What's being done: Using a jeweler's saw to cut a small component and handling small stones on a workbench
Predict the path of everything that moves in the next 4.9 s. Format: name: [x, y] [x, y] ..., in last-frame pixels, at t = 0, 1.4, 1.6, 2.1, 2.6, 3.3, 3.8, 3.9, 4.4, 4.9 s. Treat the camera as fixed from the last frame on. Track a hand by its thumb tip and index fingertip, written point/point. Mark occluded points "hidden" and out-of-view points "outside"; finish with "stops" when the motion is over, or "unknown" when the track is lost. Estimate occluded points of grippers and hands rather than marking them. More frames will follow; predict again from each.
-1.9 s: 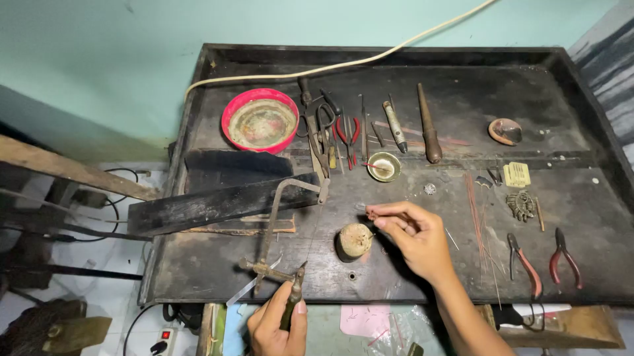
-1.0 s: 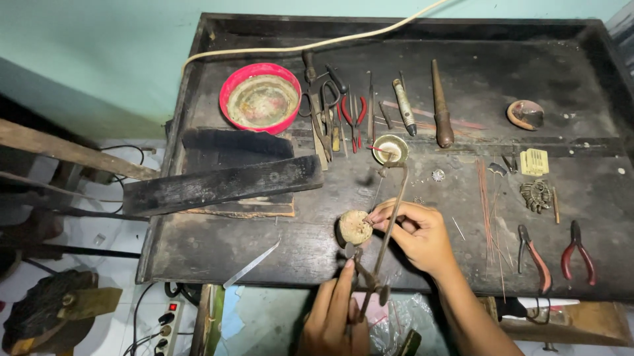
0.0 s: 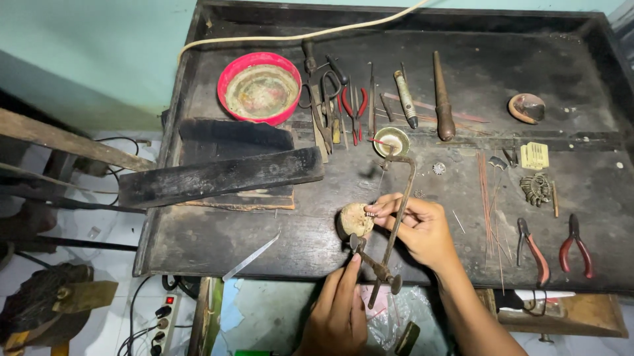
jeweler's saw: [392, 237] [391, 237] [390, 236] [390, 238] [395, 236] [395, 237] [396, 238] [396, 238] [399, 251] [404, 243]
left hand: [355, 289]/[357, 257] [346, 284]/[354, 256] [347, 283]/[354, 255] [346, 283]/[352, 255] [351, 284]/[355, 256] [352, 287]/[354, 259] [353, 285]/[353, 264] [353, 288]/[353, 276] [353, 304]/[353, 277] [350, 290]/[357, 263]
right hand: [377, 221]/[381, 218] [378, 222]/[383, 221] [377, 223]/[385, 222] [378, 223]/[383, 223] [377, 222]/[393, 231] [378, 217]/[377, 219] stops

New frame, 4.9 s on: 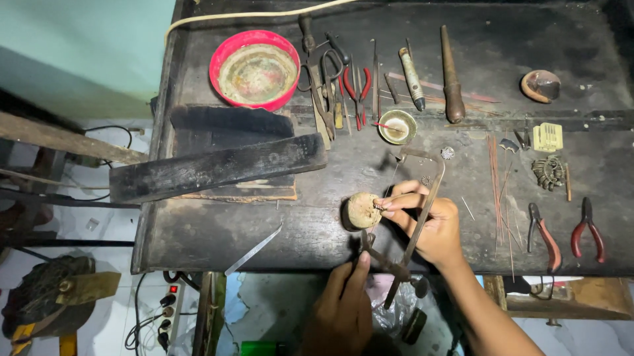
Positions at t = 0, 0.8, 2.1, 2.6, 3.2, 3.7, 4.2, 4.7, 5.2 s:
jeweler's saw: [415, 235] [418, 237] [413, 255] [417, 244] [411, 257] [410, 259] [404, 257] [373, 255] [327, 239]
left hand: [359, 285]/[366, 257] [362, 292]/[359, 287] [350, 302]/[360, 280] [353, 294]/[364, 267] [349, 306]/[357, 281] [345, 313]/[355, 289] [350, 299]/[357, 283] [346, 301]/[351, 274] [341, 308]/[340, 282]
right hand: [384, 212]/[382, 204] [385, 210]/[386, 208] [386, 210]/[389, 211] [385, 211]/[388, 208] [383, 211]/[388, 211] [384, 212]/[387, 210] [383, 213]/[387, 210] [385, 210]/[391, 213] [384, 210]/[387, 207]

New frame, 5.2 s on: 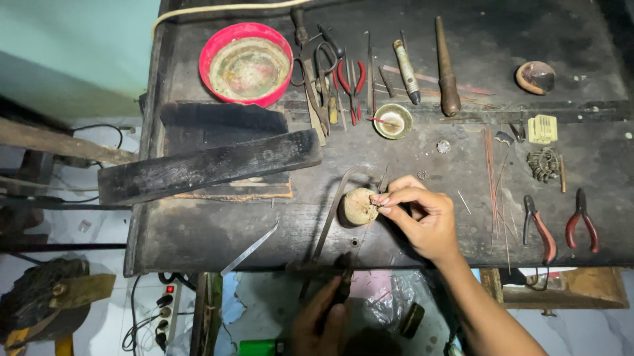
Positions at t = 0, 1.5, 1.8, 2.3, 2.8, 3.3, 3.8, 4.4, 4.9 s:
jeweler's saw: [323, 237] [321, 228] [320, 229] [320, 228] [319, 233] [380, 250] [395, 247] stops
left hand: [339, 306]/[337, 280] [338, 297]/[340, 273] [337, 299]/[341, 273] [339, 297]/[341, 272] [337, 302]/[338, 277] [357, 309]/[347, 286] [348, 295]/[355, 272] stops

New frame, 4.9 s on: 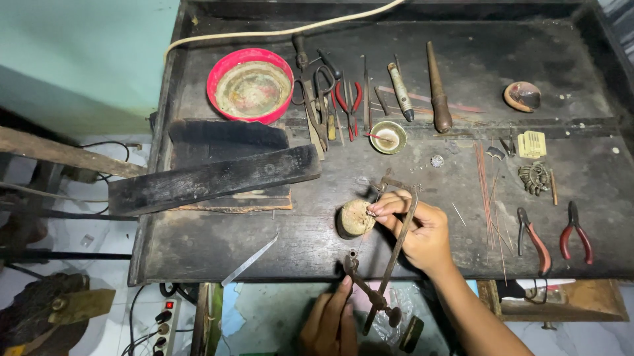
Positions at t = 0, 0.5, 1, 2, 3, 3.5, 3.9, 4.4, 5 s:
jeweler's saw: [394, 255] [397, 250] [398, 241] [401, 239] [401, 262] [400, 268] [403, 268] [400, 269] [404, 262]
left hand: [346, 304]/[349, 280] [349, 297]/[353, 275] [354, 291]/[355, 264] [354, 285]/[357, 259] [337, 310]/[347, 292] [334, 318]/[350, 291] [344, 311]/[351, 292] [339, 313]/[349, 295] [338, 312]/[352, 289]

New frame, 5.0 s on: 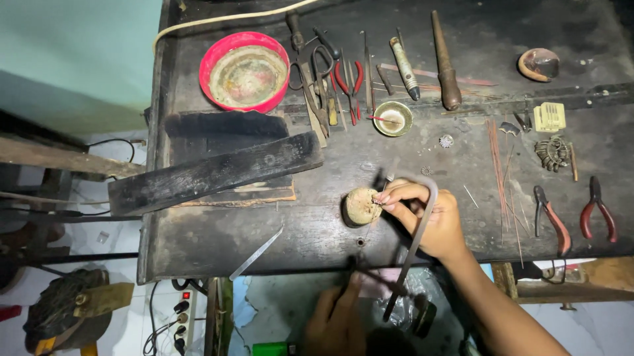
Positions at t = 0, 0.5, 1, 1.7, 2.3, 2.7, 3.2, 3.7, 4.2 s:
jeweler's saw: [413, 249] [411, 251] [410, 252] [404, 255] [350, 245] [329, 238] [325, 235] stops
left hand: [346, 303]/[360, 280] [355, 302]/[361, 278] [346, 301]/[360, 278] [344, 308]/[351, 286] [342, 305]/[344, 282] [342, 305]/[344, 278] stops

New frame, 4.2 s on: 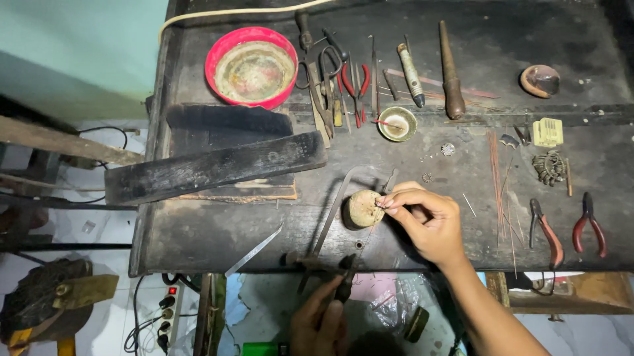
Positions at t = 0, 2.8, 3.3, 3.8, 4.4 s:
jeweler's saw: [323, 235] hidden hidden [306, 228] [306, 227]
small copper jewelry component: [380, 204] [445, 259] [441, 255] [440, 252] [439, 243]
right hand: [387, 207]/[389, 208] [443, 269]/[480, 262] [455, 260]/[459, 255] [455, 257]/[459, 250] [442, 253]/[461, 247]

